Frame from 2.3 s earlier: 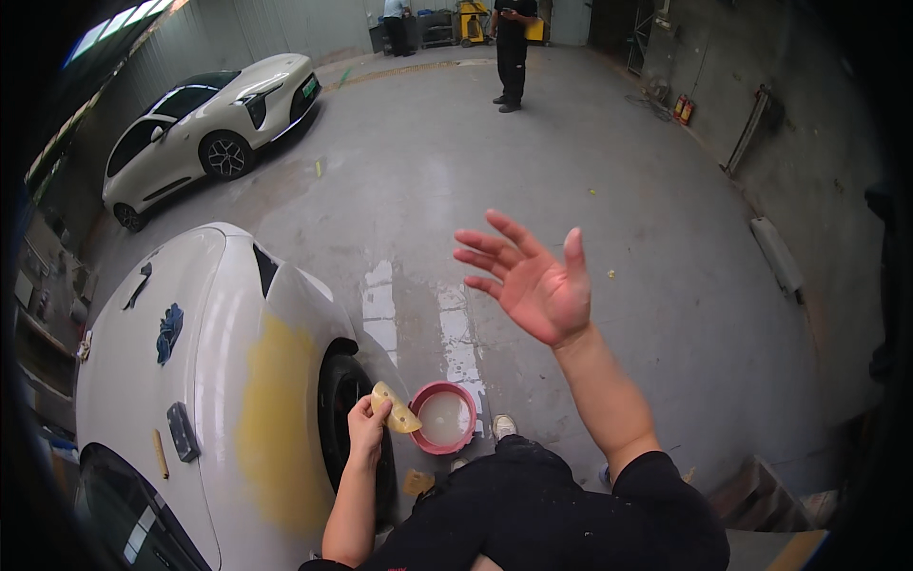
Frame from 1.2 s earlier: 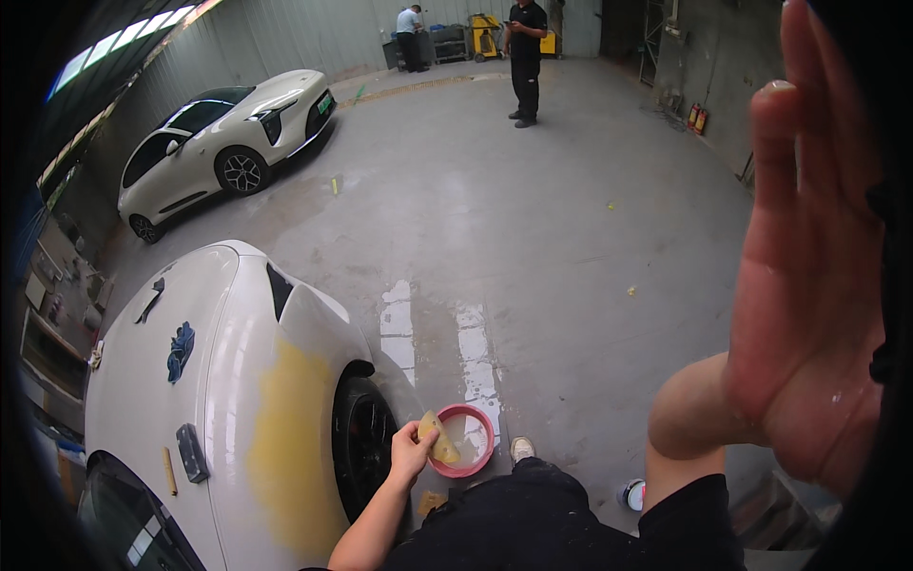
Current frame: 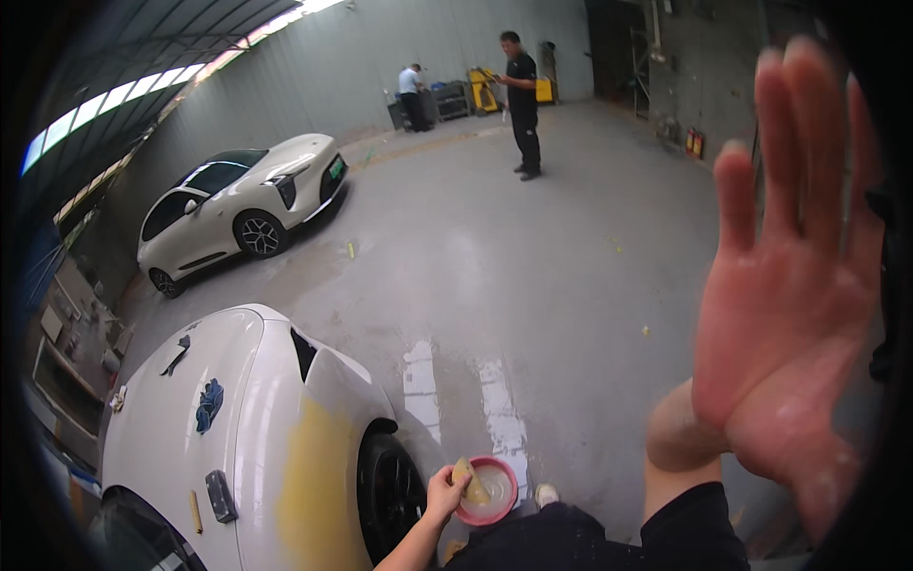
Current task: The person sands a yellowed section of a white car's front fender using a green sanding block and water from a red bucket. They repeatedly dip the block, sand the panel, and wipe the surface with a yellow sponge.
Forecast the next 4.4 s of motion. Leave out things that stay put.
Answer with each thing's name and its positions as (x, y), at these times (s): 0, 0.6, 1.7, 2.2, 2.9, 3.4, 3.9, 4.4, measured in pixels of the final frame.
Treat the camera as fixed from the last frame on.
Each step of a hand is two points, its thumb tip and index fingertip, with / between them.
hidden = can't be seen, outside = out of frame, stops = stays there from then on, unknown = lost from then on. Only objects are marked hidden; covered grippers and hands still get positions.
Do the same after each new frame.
yellow perforated sanding disc: (469, 482) (469, 473) (487, 504) (486, 511) (453, 505) (343, 477) (352, 445) (350, 475)
left hand: (469, 472)/(465, 470) (458, 470)/(457, 462) (277, 486)/(259, 463) (261, 488)/(239, 463) (238, 464)/(218, 444) (247, 469)/(230, 445) (243, 464)/(226, 442) (241, 458)/(224, 438)
right hand: (740, 462)/(801, 221) (488, 487)/(479, 471) (482, 504)/(462, 499) (485, 515)/(475, 512) (460, 497)/(450, 499) (339, 473)/(350, 458) (339, 445)/(338, 443) (340, 489)/(337, 484)

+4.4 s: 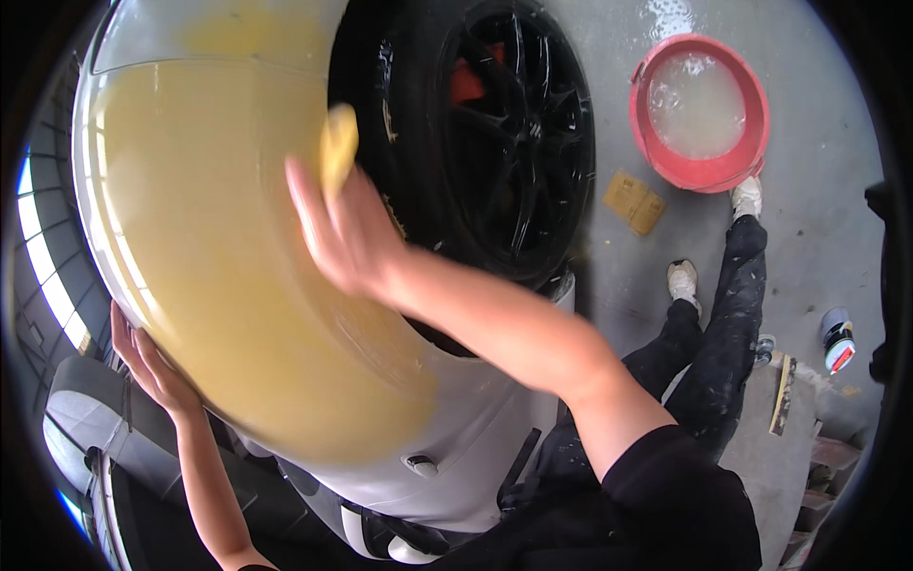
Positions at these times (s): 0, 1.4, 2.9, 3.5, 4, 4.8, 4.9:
yellow perforated sanding disc: (338, 150) (319, 224) hidden hidden (597, 249) (868, 307) (868, 308)
left hand: (132, 334)/(115, 304) (126, 353)/(113, 315) (138, 350)/(113, 319) (181, 272)/(144, 262) (193, 242)/(158, 234) (453, 304)/(457, 263) (450, 314)/(452, 274)
right hand: (306, 235)/(316, 196) (272, 227)/(333, 125) (299, 113)/(354, 77) (529, 290)/(535, 256) (600, 242)/(597, 215) (876, 304)/(878, 286) (877, 305)/(878, 288)

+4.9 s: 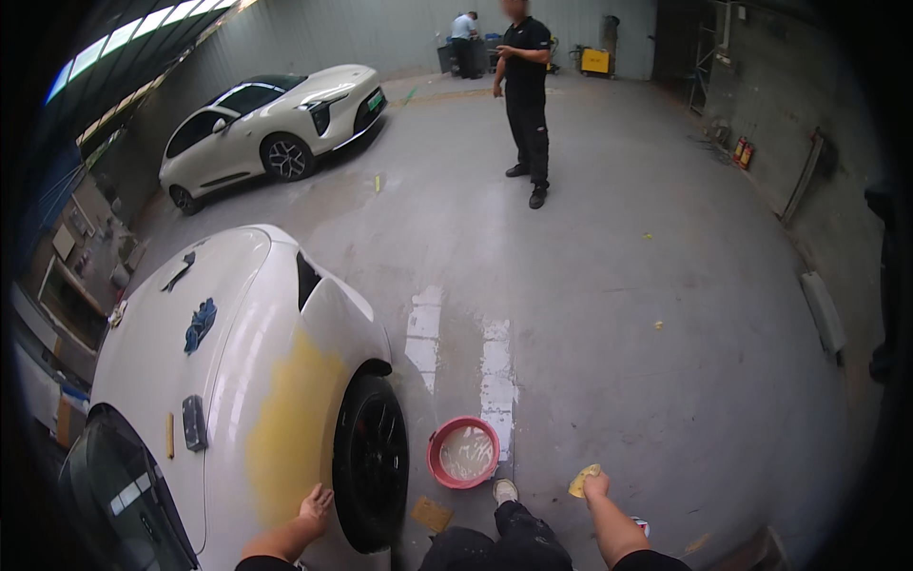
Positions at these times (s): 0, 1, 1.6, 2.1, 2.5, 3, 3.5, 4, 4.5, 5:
yellow perforated sanding disc: (583, 481) (490, 429) (422, 421) (376, 414) (359, 421) (342, 439) (398, 455) (428, 454) (458, 489) (473, 528)
dark gray sanding block: (194, 423) (219, 403) (378, 414) (367, 452) (357, 459) (345, 479) (390, 501) (431, 431) (456, 515) (483, 532)
left hand: (322, 521)/(327, 504) (235, 394)/(214, 382) (378, 400)/(405, 384) (338, 403)/(374, 389) (314, 407)/(355, 390) (301, 422)/(342, 402) (347, 435)/(408, 424) (402, 439)/(436, 432) (327, 483)/(327, 446) (327, 491)/(329, 462)
right hand: (587, 474)/(587, 469) (490, 417)/(492, 426) (430, 406)/(437, 402) (483, 336)/(541, 270) (441, 341)/(467, 295) (401, 418)/(404, 414) (406, 440)/(391, 406) (441, 444)/(410, 401) (472, 467)/(445, 467) (477, 516)/(462, 518)

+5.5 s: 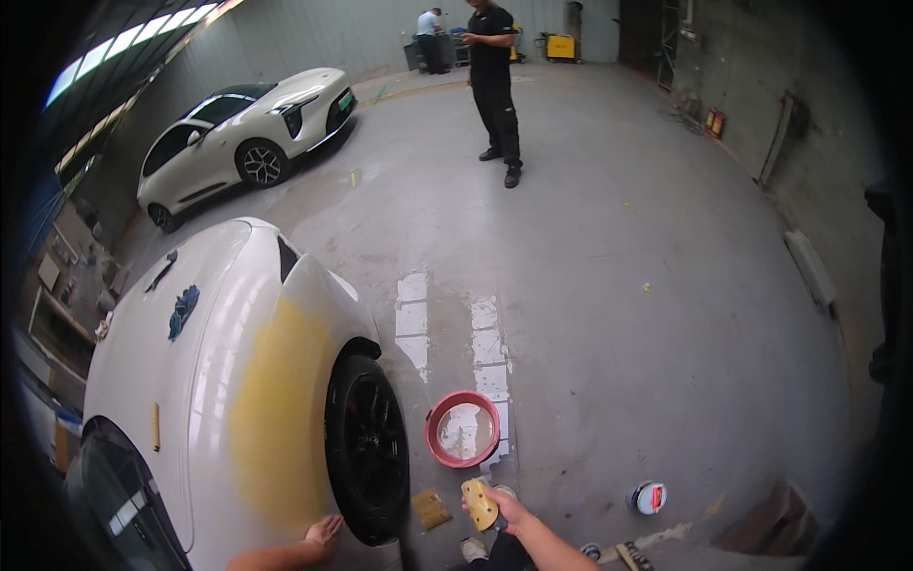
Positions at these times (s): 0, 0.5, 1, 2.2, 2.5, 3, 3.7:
yellow perforated sanding disc: (479, 504) (451, 465) (435, 413) hidden hidden hidden hidden
dark gray sanding block: (495, 514) (464, 480) (447, 424) hidden hidden hidden hidden
green sanding block: hidden hidden hidden (405, 443) (418, 436) (424, 434) (465, 427)
left hand: (334, 534)/(342, 515) (328, 429)/(319, 389) (342, 391)/(332, 357) (325, 437)/(310, 404) (341, 482)/(319, 462) (343, 510)/(324, 498) (309, 485)/(287, 480)
right hand: (484, 485)/(467, 488) (452, 445)/(437, 452) (431, 404)/(424, 408) (407, 453)/(395, 436) (418, 448)/(409, 432) (424, 444)/(417, 427) (463, 437)/(463, 423)

